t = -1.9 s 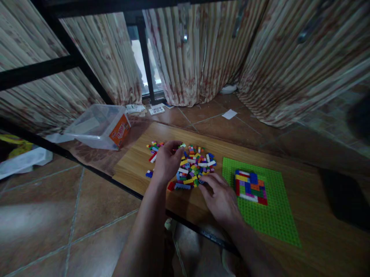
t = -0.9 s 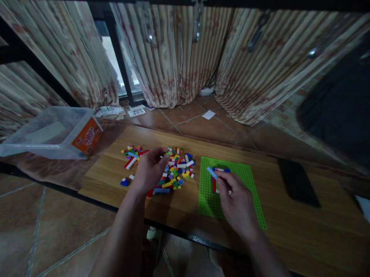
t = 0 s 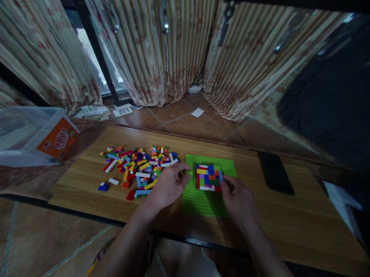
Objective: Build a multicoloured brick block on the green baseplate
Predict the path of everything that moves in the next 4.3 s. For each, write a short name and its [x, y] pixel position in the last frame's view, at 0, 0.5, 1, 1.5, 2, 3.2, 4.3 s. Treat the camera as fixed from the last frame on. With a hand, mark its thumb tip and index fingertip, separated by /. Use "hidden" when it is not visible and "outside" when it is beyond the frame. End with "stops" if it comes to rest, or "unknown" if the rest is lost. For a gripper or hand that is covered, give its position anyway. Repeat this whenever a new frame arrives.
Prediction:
long light blue brick: [221, 177] [219, 180] [218, 179] [223, 179] [227, 184] stops
lime green brick: [188, 172] [187, 173] [190, 174] [195, 171] [205, 166] [205, 168] [211, 171]
green baseplate with multicoloured brick block: [210, 185] [210, 185] [210, 185] [210, 185] [210, 185] [212, 186] [218, 192]
left hand: [188, 175]/[192, 172] [186, 177]/[191, 173] [189, 178]/[193, 172] [195, 175]/[199, 168] [204, 169]/[209, 164] [203, 164]/[207, 162] [201, 178]/[208, 163]
right hand: [223, 181]/[221, 179] [221, 175]/[219, 178] [219, 175]/[217, 178] [224, 171]/[218, 182] [225, 169]/[221, 181] [211, 172]/[206, 168] [227, 168]/[219, 171]

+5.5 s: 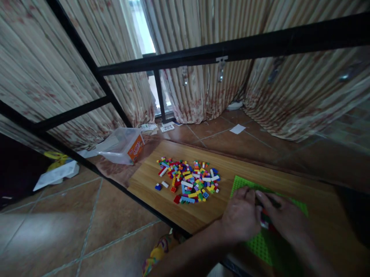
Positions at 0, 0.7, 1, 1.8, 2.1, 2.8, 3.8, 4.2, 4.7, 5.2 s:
red brick: hidden hidden [178, 182] [217, 186] [224, 190] [223, 186] [231, 187] [245, 190] [250, 190] [251, 190]
small pink brick: hidden hidden hidden [220, 183] [230, 188] [235, 187] hidden hidden hidden hidden
left hand: [263, 210]/[258, 193] [179, 180]/[179, 180] [176, 187]/[177, 183] [219, 191]/[218, 189] [227, 194]/[228, 194] [222, 189]/[225, 180] [230, 192]/[234, 189] [242, 195]/[247, 193] [248, 195]/[253, 189] [250, 192]/[253, 187]

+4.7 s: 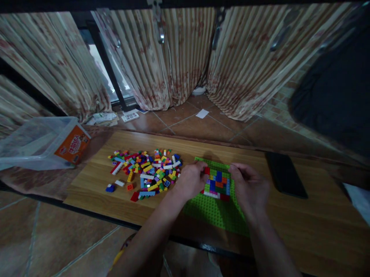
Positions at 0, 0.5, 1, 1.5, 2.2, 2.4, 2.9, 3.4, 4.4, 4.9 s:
right hand: [232, 167]/[229, 167] [235, 167]/[231, 167] [221, 172]/[220, 170] [219, 172]/[215, 171] [234, 170]/[230, 173] [231, 171]/[227, 174] [229, 171]/[226, 179] [227, 172]/[226, 180] [221, 171]/[223, 179] [221, 172]/[223, 178]

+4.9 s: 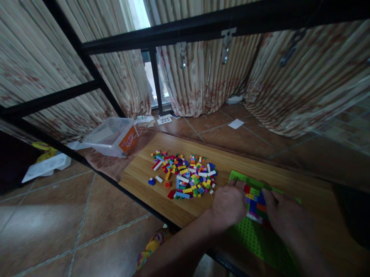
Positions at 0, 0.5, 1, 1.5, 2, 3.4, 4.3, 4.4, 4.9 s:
green baseplate with multicoloured brick block: [262, 220] [262, 220] [262, 220] [262, 220] [257, 213] stops
right hand: [264, 192]/[264, 199] [256, 191]/[261, 196] [255, 192]/[261, 196] [253, 195]/[262, 194] [254, 193]/[262, 188] [259, 191]/[259, 190] stops

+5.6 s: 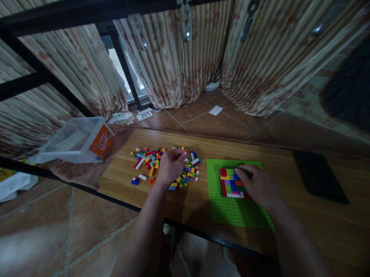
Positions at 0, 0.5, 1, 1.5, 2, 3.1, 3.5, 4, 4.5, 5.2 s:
left hand: [187, 154]/[188, 158] [184, 164]/[188, 163] [185, 167]/[186, 166] [182, 161]/[185, 164] [180, 163]/[185, 159] [183, 160]/[182, 163] [183, 161]/[186, 161] [173, 166]/[181, 164] [172, 175]/[180, 168] [179, 160]/[186, 154]

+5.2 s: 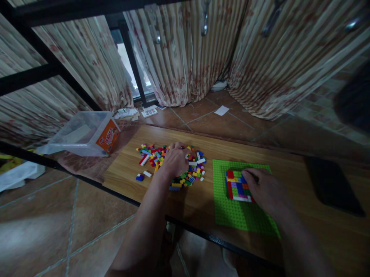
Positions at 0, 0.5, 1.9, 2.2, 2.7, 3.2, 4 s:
small yellow brick: hidden hidden hidden hidden [204, 174] [194, 165] [204, 177]
left hand: [185, 159]/[192, 153] [179, 162]/[185, 159] [185, 160]/[185, 151] [198, 168]/[203, 157] [212, 182]/[215, 168] [197, 173]/[192, 168] [208, 177]/[206, 169]
right hand: [245, 172]/[243, 173] [245, 172]/[243, 173] [246, 170]/[244, 170] [229, 167]/[224, 164] [207, 170]/[205, 172] [200, 177]/[198, 177] [204, 169]/[203, 171]

